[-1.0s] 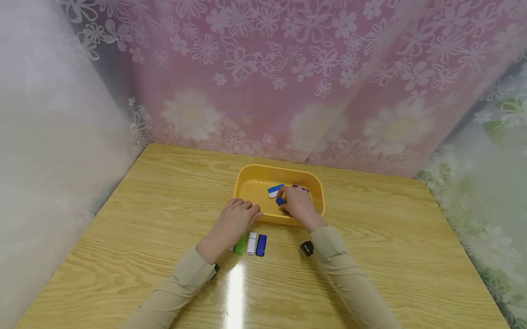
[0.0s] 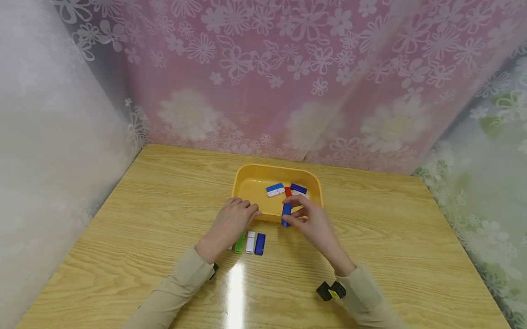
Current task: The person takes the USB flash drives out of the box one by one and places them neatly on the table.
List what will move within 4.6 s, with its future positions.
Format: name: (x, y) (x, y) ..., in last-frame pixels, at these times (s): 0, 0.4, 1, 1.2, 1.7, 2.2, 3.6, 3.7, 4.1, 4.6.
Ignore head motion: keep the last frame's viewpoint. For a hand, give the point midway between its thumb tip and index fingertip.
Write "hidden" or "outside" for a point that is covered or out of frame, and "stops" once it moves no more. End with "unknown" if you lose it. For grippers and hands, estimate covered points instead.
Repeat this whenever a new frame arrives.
rounded blue USB drive: (286, 215) (275, 237) (271, 243) stops
light blue USB drive: (274, 187) (274, 187) (274, 187) (274, 187) (274, 187) (274, 187) (285, 194) (288, 194) (290, 212) (287, 244)
right hand: (288, 210) (278, 233) (274, 239) (274, 239) (282, 219) (282, 188) (286, 191) (288, 191) (292, 208) (288, 239)

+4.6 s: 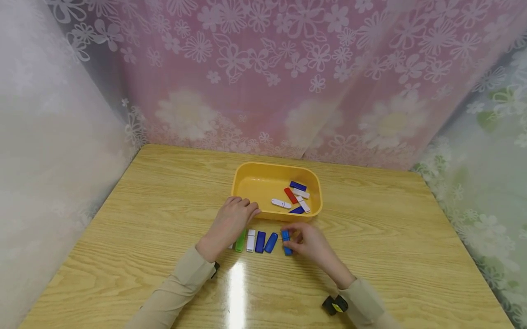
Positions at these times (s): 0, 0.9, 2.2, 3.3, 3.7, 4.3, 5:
rounded white USB drive: (281, 203) (281, 203) (281, 203) (282, 193) (291, 195) (293, 235) (292, 244)
right hand: (288, 237) (280, 237) (284, 197) (282, 190) (294, 189) (298, 228) (297, 237)

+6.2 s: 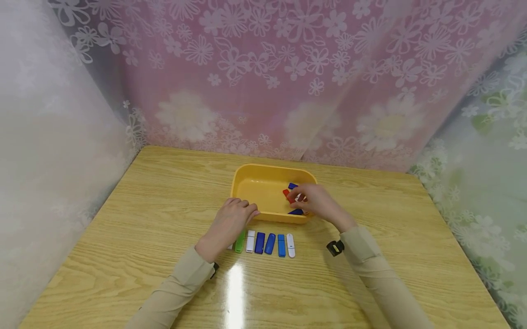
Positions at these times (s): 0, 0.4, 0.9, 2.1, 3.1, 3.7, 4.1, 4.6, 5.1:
dark blue USB drive: (296, 212) (293, 211) (287, 203) (303, 232) (301, 245) stops
white capped USB drive: (302, 206) (302, 206) (302, 206) (302, 206) (302, 206) (302, 206) (302, 206) (297, 203) (293, 200)
right hand: (295, 203) (295, 212) (289, 205) (305, 226) (308, 231) (310, 200) (303, 195) (303, 200) (298, 201)

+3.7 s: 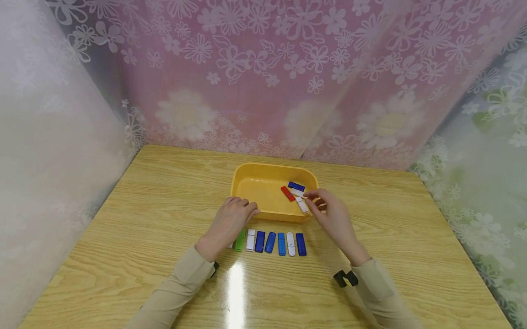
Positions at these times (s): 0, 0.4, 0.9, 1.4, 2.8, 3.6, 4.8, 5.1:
white capped USB drive: (302, 205) (302, 205) (297, 202) (293, 199) (310, 209) (313, 241) stops
right hand: (310, 199) (303, 193) (302, 199) (298, 200) (314, 199) (315, 234) (317, 199) (305, 189)

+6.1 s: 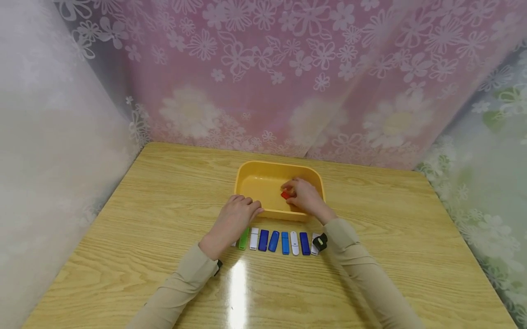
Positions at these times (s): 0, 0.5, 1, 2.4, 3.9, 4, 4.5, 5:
red USB drive: (287, 195) (285, 192) (301, 190) (327, 245) stops
right hand: (290, 195) (289, 193) (302, 185) (331, 237) (301, 190) (301, 190) (299, 192) (299, 184)

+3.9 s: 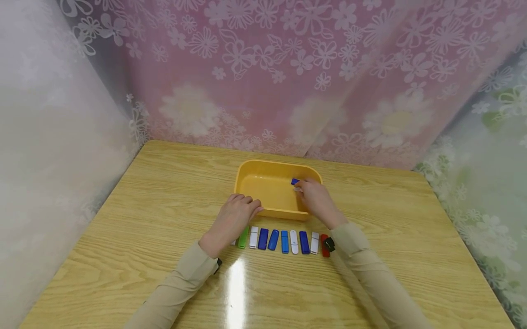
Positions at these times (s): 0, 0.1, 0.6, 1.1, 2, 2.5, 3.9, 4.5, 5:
white rectangular USB drive: (299, 190) (299, 190) (297, 190) (297, 190) (334, 213) (337, 243) (336, 248) stops
right hand: (301, 189) (301, 189) (299, 191) (299, 183) (338, 206) (340, 236) (313, 188) (298, 184) (300, 190)

